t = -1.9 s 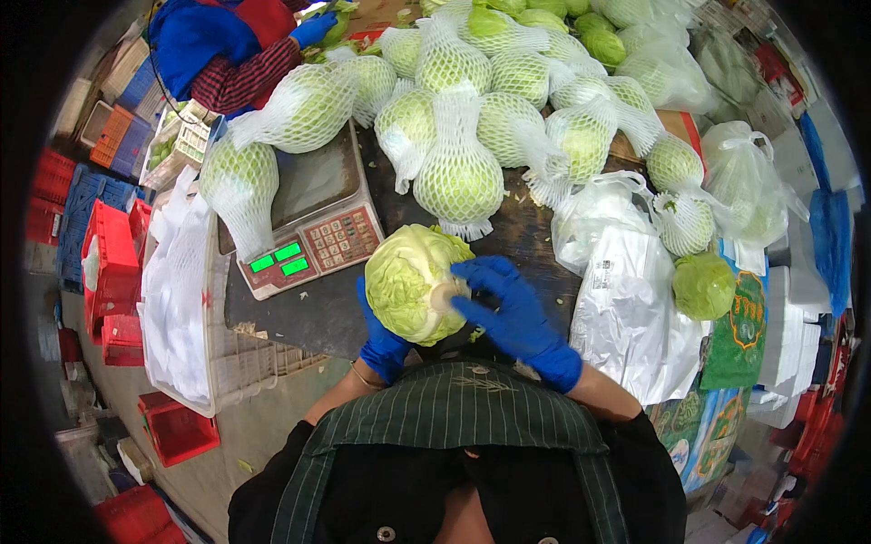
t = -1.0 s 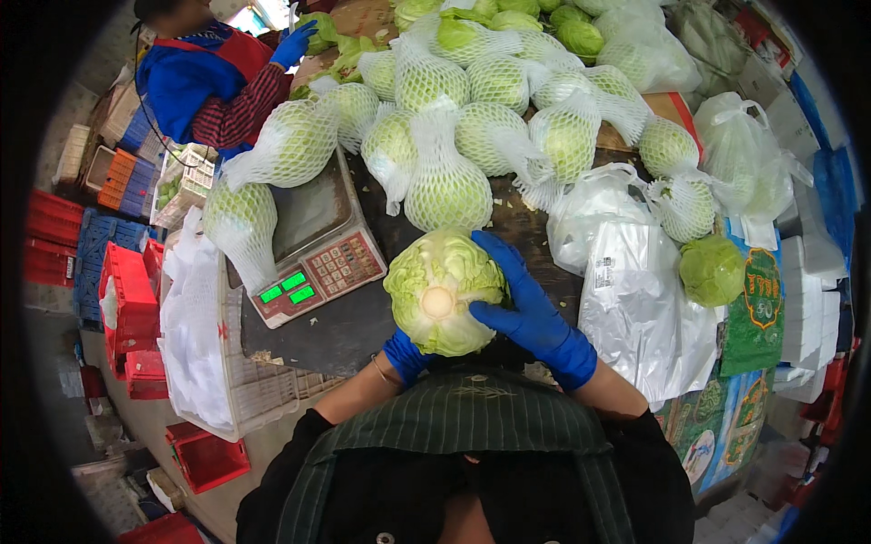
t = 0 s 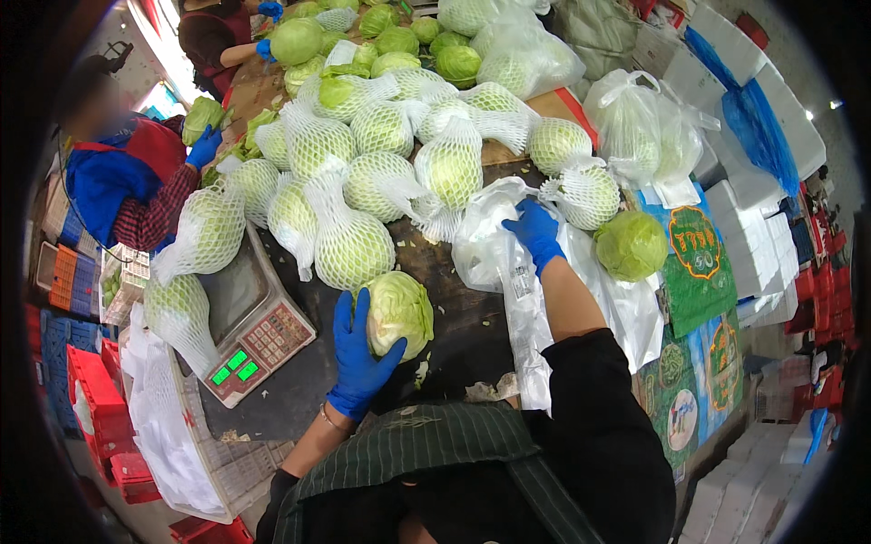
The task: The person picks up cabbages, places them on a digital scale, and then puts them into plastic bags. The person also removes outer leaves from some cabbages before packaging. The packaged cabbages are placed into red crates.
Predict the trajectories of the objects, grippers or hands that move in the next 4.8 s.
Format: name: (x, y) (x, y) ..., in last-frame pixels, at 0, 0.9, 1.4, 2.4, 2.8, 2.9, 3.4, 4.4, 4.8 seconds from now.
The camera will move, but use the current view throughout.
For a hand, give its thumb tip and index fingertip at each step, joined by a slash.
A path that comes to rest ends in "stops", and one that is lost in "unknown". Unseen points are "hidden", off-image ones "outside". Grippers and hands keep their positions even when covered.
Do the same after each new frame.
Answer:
small white paper square: hidden (391, 370) (373, 318) stops
white foam net sleeve: hidden hidden hidden hidden hidden hidden (159, 471) (310, 388) (405, 358)
left hand: (399, 343)/(364, 295) (387, 364)/(388, 360) (373, 320)/(356, 306) (160, 373)/(142, 372) (148, 398)/(144, 397) (140, 422)/(136, 423) (158, 469)/(161, 473) (313, 336)/(309, 301) (408, 303)/(403, 277)
right hand: (508, 216)/(519, 206) (418, 370)/(412, 354) (397, 315)/(385, 281) (389, 305)/(381, 289) (348, 320)/(342, 309) (342, 321)/(335, 311) (298, 356)/(289, 351) (316, 336)/(311, 326) (462, 350)/(458, 335)

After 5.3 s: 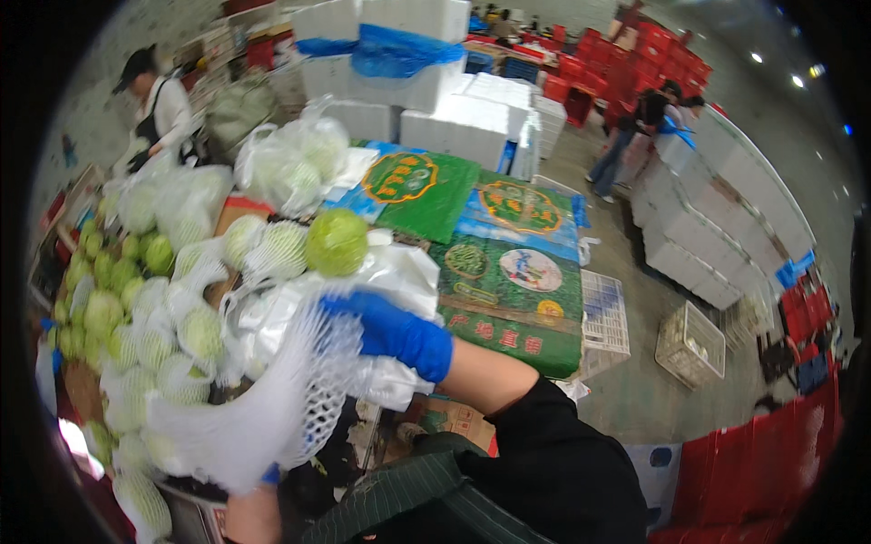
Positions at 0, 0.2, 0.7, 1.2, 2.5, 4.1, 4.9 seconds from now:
white foam net sleeve: (265, 401) (307, 413) (304, 348) (261, 446) (239, 385) stops
translucent plastic bag: (367, 292) (367, 292) (367, 292) (367, 292) (367, 292) (260, 495) (266, 512)
left hand: (246, 389)/(253, 366) (233, 397)/(262, 374) (333, 364)/(323, 355) (266, 468)/(265, 462) (285, 427)/(267, 417) outside outside
right hand: (332, 328)/(315, 335) (330, 376)/(324, 368) (282, 319)/(275, 313) (252, 427)/(237, 417) (287, 380)/(273, 370) (284, 336)/(277, 340) (233, 470)/(226, 471)

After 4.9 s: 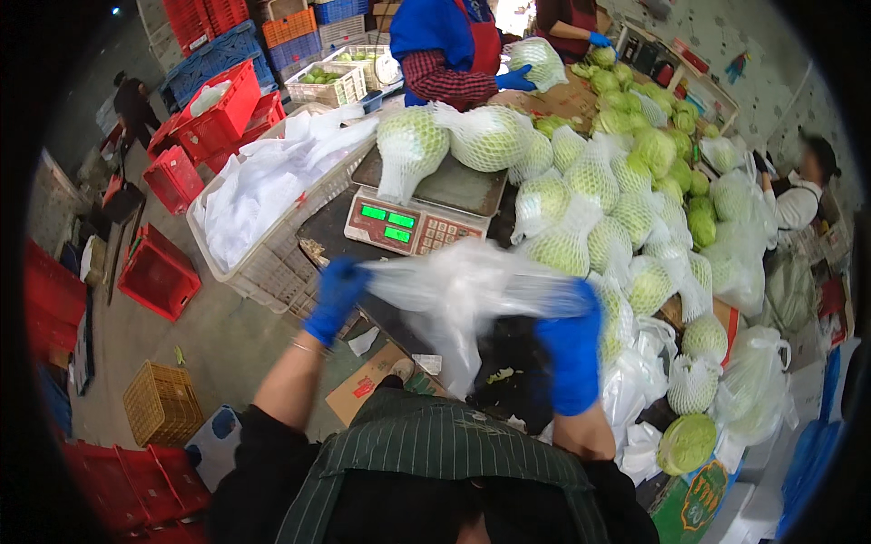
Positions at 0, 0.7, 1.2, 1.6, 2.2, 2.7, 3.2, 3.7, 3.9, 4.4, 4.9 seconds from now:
translucent plastic bag: (465, 292) (468, 303) (449, 320) (454, 298) (435, 252) (454, 232) (463, 258) (580, 370) (459, 388) (549, 388) (515, 346)
cabbage in foam net: (411, 141) (411, 141) (411, 141) (411, 141) (411, 141) (408, 151) (398, 114) hidden hidden hidden hidden
cabbage in foam net: (487, 137) (487, 137) (487, 137) (487, 137) (487, 137) (484, 147) (482, 216) hidden hidden hidden hidden
left hand: (368, 278)/(369, 275) (326, 298)/(333, 281) (296, 251)/(313, 248) (308, 240)/(318, 237) (333, 163)/(347, 163) (385, 140)/(399, 149) (338, 117)/(361, 108) (417, 308)/(539, 176) (478, 433)/(587, 425) (546, 375)/(597, 341) (580, 253)/(592, 248)
right hand: (537, 303)/(536, 293) (597, 259)/(596, 253) (599, 304)/(593, 295) (613, 267)/(589, 248) (576, 186)/(553, 190) (526, 142)/(521, 141) (720, 266)/(707, 267) (678, 353)/(702, 316) (521, 440)/(556, 371) (519, 343)/(529, 308) (561, 423)/(564, 400)

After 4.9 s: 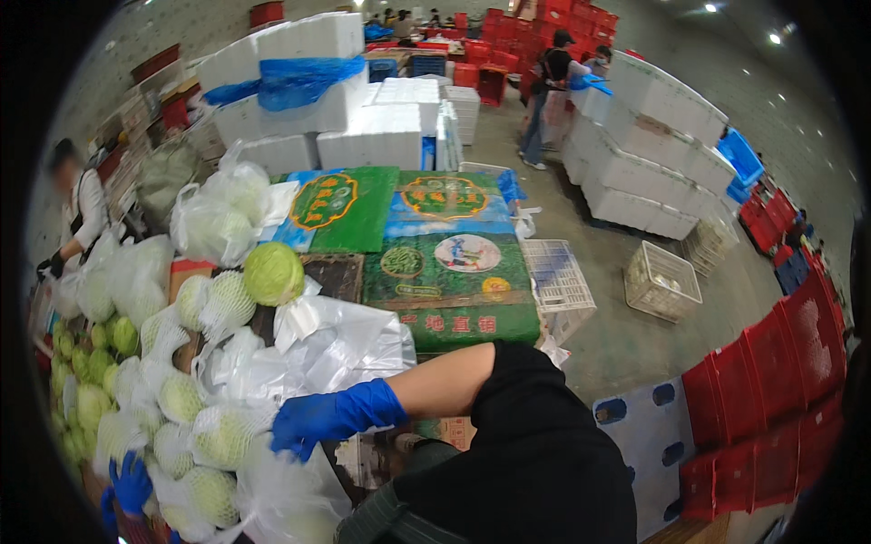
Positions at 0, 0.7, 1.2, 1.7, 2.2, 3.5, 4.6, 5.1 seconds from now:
translucent plastic bag: (288, 500) (299, 498) (279, 500) (380, 237) (452, 199) (445, 309) (414, 180) (377, 179)
cabbage in foam net: hidden (307, 536) (276, 527) (360, 248) (461, 225) (481, 345) (436, 193) (388, 190)
cabbage in foam net: hidden (277, 460) (280, 484) (398, 222) (442, 183) (422, 301) (398, 171) (363, 172)
left hand: (186, 505)/(178, 485) (212, 538)/(195, 520) (198, 507)/(164, 474) (239, 452)/(230, 435) (247, 393)/(250, 386) (234, 424)/(238, 423) (211, 454)/(205, 449) (114, 355)/(103, 351)
right hand: (293, 458)/(282, 457) (317, 474)/(312, 464) (259, 449)/(257, 450) (406, 161)/(404, 169) (475, 141)/(472, 144) (421, 216)/(420, 213) (419, 174)/(422, 164) (224, 280)/(211, 259)

